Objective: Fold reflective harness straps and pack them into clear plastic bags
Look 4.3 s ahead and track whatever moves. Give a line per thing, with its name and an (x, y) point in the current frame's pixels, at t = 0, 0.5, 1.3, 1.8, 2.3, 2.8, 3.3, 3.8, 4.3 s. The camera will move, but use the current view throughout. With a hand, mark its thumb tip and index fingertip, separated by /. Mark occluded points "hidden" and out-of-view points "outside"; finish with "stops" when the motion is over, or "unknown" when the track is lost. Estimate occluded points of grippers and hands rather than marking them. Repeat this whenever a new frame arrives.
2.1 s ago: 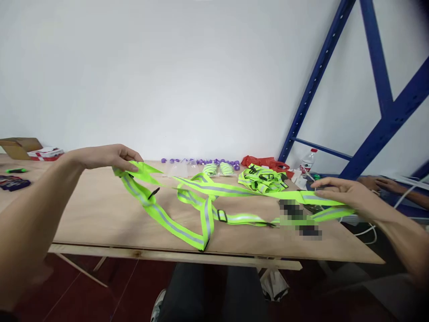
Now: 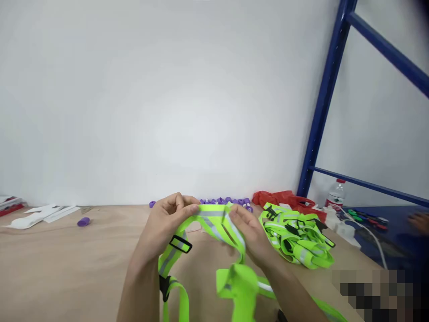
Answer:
neon green reflective harness: (225, 246) (200, 268) (191, 269) (217, 254) (240, 256) (223, 253) (208, 227) (255, 225) (272, 229)
left hand: (198, 206)/(176, 218) (155, 181)/(152, 191) (157, 189)/(140, 205) (159, 194)/(151, 199) (237, 230)/(225, 254) (195, 197)/(191, 209) (129, 185)/(126, 180) (125, 190)/(120, 183) (164, 195)/(160, 184)
right hand: (227, 210)/(227, 221) (223, 252)/(213, 240) (195, 275)/(190, 235) (227, 217)/(219, 214) (240, 201)/(233, 199) (240, 214)/(233, 211) (275, 195)/(269, 191) (323, 186)/(323, 183) (327, 184)/(322, 173)

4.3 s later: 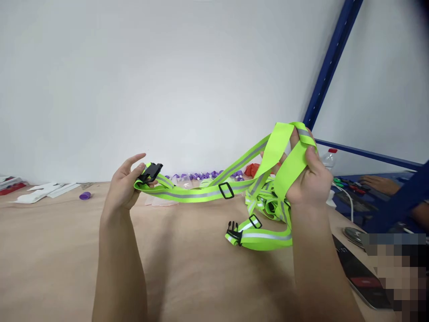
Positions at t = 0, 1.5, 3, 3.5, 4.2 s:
neon green reflective harness: (251, 188) (248, 198) (219, 257) (224, 255) (281, 289)
right hand: (310, 143)/(307, 132) (188, 36)/outside outside/(247, 278) (337, 181)/(334, 189) (324, 208)/(330, 209)

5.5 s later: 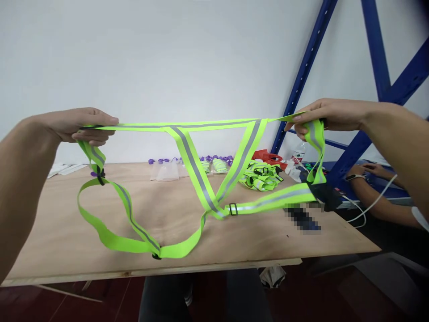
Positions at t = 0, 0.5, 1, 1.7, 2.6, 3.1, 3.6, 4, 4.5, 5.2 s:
neon green reflective harness: (211, 192) (199, 161) (194, 206) (196, 206) (196, 205) (194, 201) (196, 203) (195, 205) (204, 212) (210, 214)
left hand: (121, 121)/(95, 131) (127, 113)/(117, 126) unknown
right hand: (306, 108)/(297, 132) (268, 137)/(279, 136) (259, 250)/(263, 236) (287, 207)/(283, 204) (242, 237)/(234, 237) (250, 235)/(250, 227) (245, 242)/(238, 237) (237, 238)/(234, 230) (240, 232)/(236, 222) (234, 237)/(228, 225)

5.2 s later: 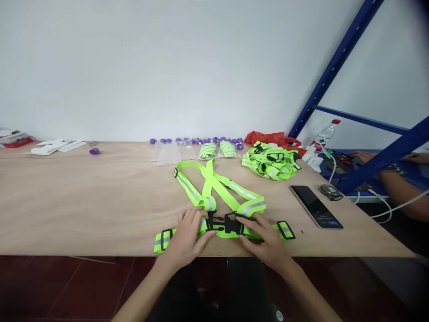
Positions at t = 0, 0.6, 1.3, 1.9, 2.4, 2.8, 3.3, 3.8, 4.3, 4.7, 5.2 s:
neon green reflective harness: (216, 204) (218, 201) (218, 196) (217, 208) (217, 208) (218, 208) (218, 208) (217, 206) (218, 212) stops
left hand: (214, 229)/(210, 221) (207, 238)/(206, 214) (169, 223)/(176, 205) (159, 241)/(168, 221) (219, 267)/(227, 236) (218, 271)/(228, 236) (213, 261)/(226, 232) (211, 259)/(227, 232) (214, 265)/(230, 240) (218, 271)/(234, 242) (211, 250)/(227, 232)
right hand: (242, 231)/(237, 218) (257, 235)/(251, 219) (283, 216)/(276, 201) (279, 248)/(268, 229) (231, 181)/(235, 181) (229, 166)/(234, 167) (243, 164)/(242, 163) (234, 153)/(238, 155) (226, 166)/(229, 163) (190, 166)/(189, 162) (194, 161)/(192, 162)

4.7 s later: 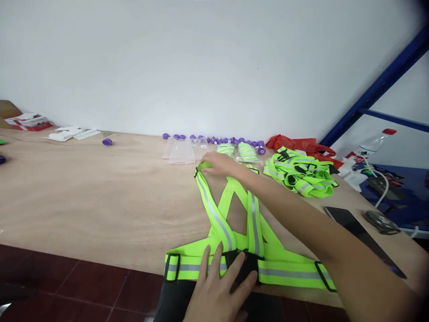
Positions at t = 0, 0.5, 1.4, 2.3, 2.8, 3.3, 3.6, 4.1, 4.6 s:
neon green reflective harness: (233, 228) (235, 227) (237, 222) (239, 223) (238, 224) (235, 220) (235, 222) (239, 225) (241, 222)
left hand: (234, 303)/(257, 272) (229, 278)/(250, 260) (240, 295)/(247, 264) (240, 299)/(248, 268) (236, 296)/(247, 268) (240, 284)/(250, 268) (238, 274)/(248, 269) (172, 290)/(175, 252) (180, 268)/(182, 244)
right hand: (206, 169)/(205, 164) (211, 164)/(209, 165) (236, 161)/(233, 159) (249, 160)/(250, 158) unknown

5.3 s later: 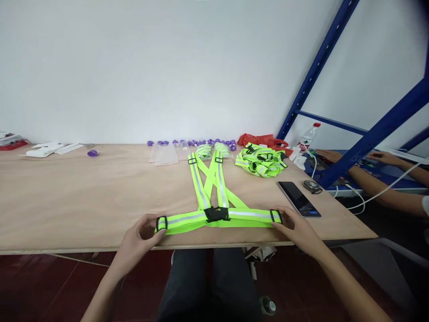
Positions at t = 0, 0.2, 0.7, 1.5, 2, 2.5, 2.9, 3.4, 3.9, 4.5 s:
left hand: (165, 228)/(163, 220) (163, 233)/(163, 224) (180, 248)/(184, 232) (219, 207)/(217, 198) (238, 226)/(240, 215) (238, 243)/(237, 220) (242, 250)/(238, 225) (228, 253)/(233, 248) (198, 231)/(206, 222) (192, 224)/(195, 228)
right hand: (271, 220)/(271, 209) (272, 225)/(269, 213) (257, 228)/(250, 214) (223, 241)/(213, 230) (276, 232)/(270, 216) (280, 223)/(272, 211) (224, 216)/(217, 209) (206, 226)/(194, 218) (218, 226)/(210, 222) (229, 229)/(218, 222)

